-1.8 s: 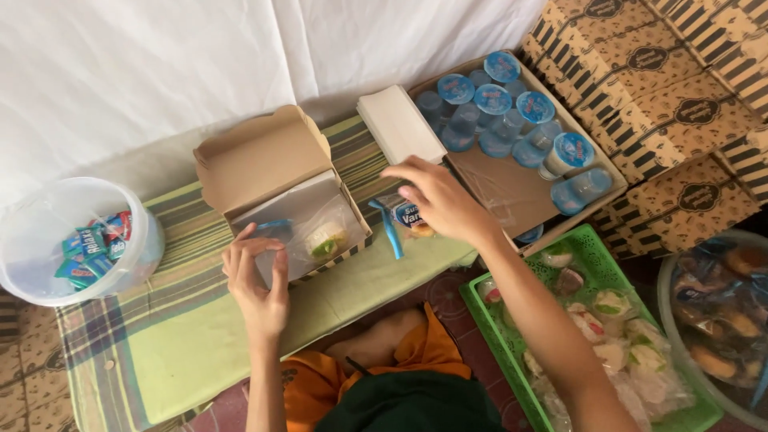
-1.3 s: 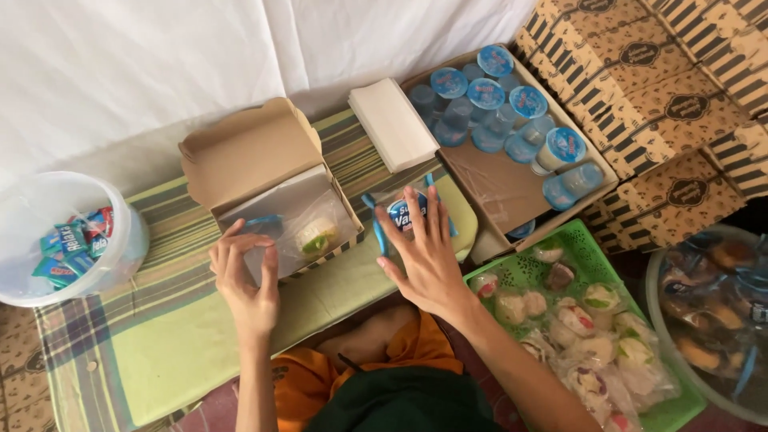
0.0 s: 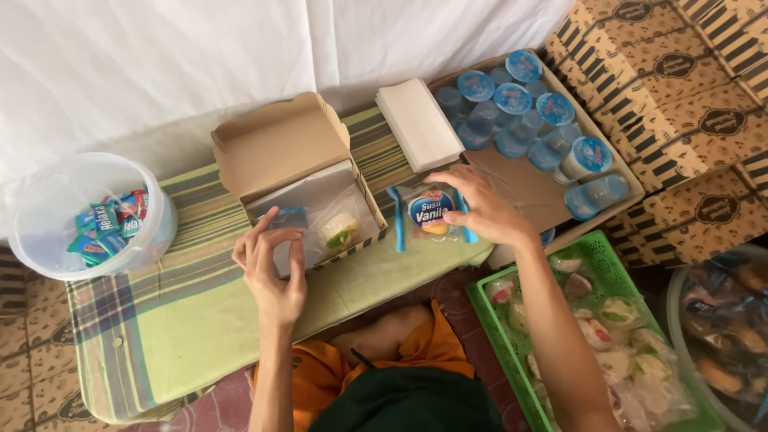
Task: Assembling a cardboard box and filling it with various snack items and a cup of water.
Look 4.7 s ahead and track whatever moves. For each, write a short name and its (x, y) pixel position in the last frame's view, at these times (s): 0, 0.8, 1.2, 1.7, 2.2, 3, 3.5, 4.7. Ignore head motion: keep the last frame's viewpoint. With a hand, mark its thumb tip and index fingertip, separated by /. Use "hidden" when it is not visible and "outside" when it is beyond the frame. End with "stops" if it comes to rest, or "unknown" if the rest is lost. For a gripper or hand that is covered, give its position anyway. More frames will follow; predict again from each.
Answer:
Susu Vanila bun in blue-edged wrapper: (432, 214) (351, 151) (320, 199) (324, 211) (318, 213) (301, 208) (293, 211) (253, 223)
left hand: (298, 238)/(302, 239) (299, 242)/(306, 238) (300, 243)/(306, 238) (300, 241)/(306, 237) (305, 240)/(305, 239) (299, 239)/(311, 228) (299, 240)/(312, 231) (114, 203)/(85, 211)
right hand: (443, 218)/(427, 180) (381, 162)/(391, 118) (350, 188)/(343, 167) (346, 184)/(335, 184) (343, 189)/(327, 197) (331, 214)/(310, 200) (328, 222)/(309, 207) (362, 213)/(336, 202)

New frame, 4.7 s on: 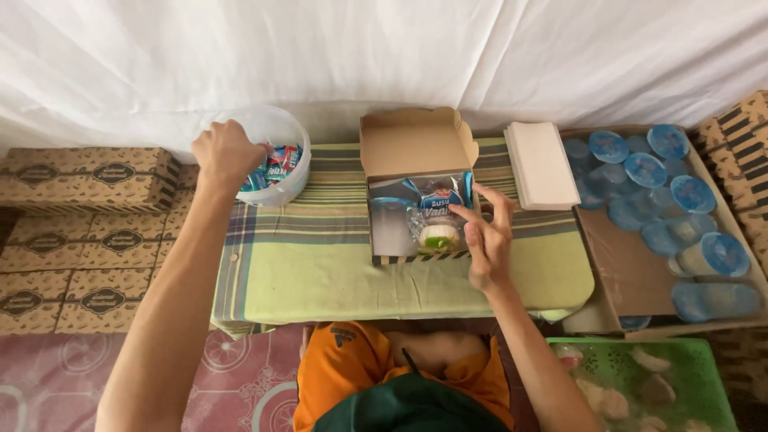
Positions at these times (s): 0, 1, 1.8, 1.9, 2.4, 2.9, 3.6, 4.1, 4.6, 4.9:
teal Relaxa candy packet: hidden (360, 154) (433, 211) (441, 217) (442, 209) stops
left hand: (262, 150)/(240, 149) (359, 161)/(364, 137) (442, 211)/(443, 200) (441, 211)/(442, 204) (436, 212)/(444, 202) (380, 163)/(376, 154) (354, 157)/(352, 137) (353, 189)/(359, 166) (356, 195)/(361, 171) (355, 198)/(359, 177)
right hand: (471, 223)/(447, 206) (468, 225)/(449, 210) (452, 244)/(443, 219) (459, 243)/(450, 219) (464, 238)/(456, 222) (459, 239)/(447, 207) (490, 222)/(479, 196) (485, 211)/(488, 177) (485, 210)/(475, 212) (487, 214)/(470, 199)

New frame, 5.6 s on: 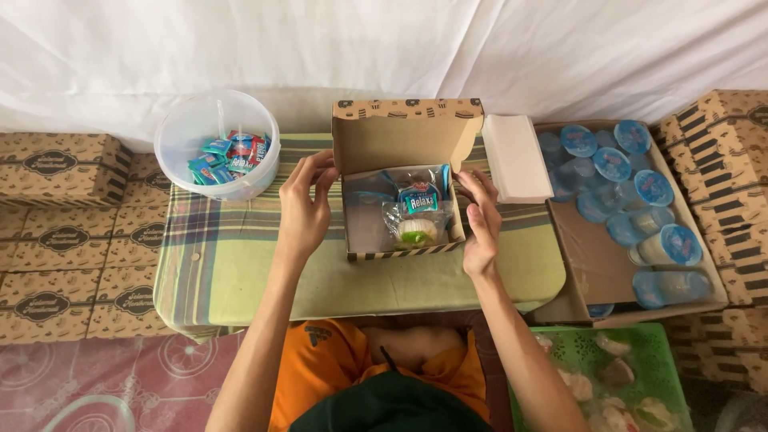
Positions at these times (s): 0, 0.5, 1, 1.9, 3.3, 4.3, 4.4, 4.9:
patterned cardboard snack box: (404, 192) (404, 198) (407, 208) (408, 209) (402, 208) (407, 219) (406, 219) (437, 190)
left hand: (332, 167)/(341, 150) (330, 174)/(342, 159) (327, 184)/(338, 170) (373, 252)/(351, 206) (447, 212)/(444, 174) (355, 196)/(354, 163) (357, 198)/(338, 165) (428, 235)/(362, 190)
right hand: (470, 206)/(460, 173) (471, 205)/(462, 173) (471, 206)/(465, 177) (479, 196)/(459, 170) (462, 203)/(457, 169) (444, 221)/(453, 163) (448, 216)/(449, 165) (488, 204)/(494, 161)

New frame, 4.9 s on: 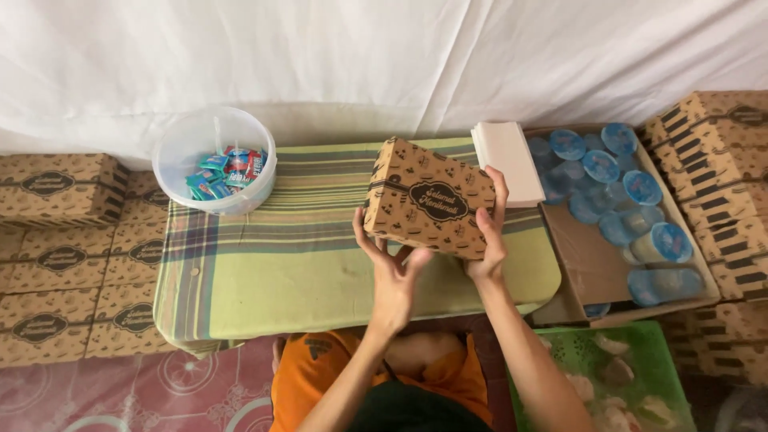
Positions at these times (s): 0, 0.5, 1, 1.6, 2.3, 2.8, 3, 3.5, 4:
patterned cardboard snack box: (432, 199) (351, 167) (13, 159) (103, 182) (128, 192) (129, 184) (134, 179) stops
left hand: (424, 244)/(358, 202) (364, 202)/(254, 188) (40, 196)/outside (98, 186)/(38, 210) (144, 204)/(77, 213) (165, 197)/(112, 198) (164, 196)/(108, 193) (161, 251)/(163, 233) (505, 261)/(493, 182)
right hand: (482, 212)/(486, 169) (493, 215)/(496, 170) (467, 215)/(448, 192) (452, 214)/(437, 201) (449, 213)/(437, 200) (449, 213)/(436, 203) (449, 212)/(437, 205) (426, 221)/(432, 199) (480, 229)/(451, 181)

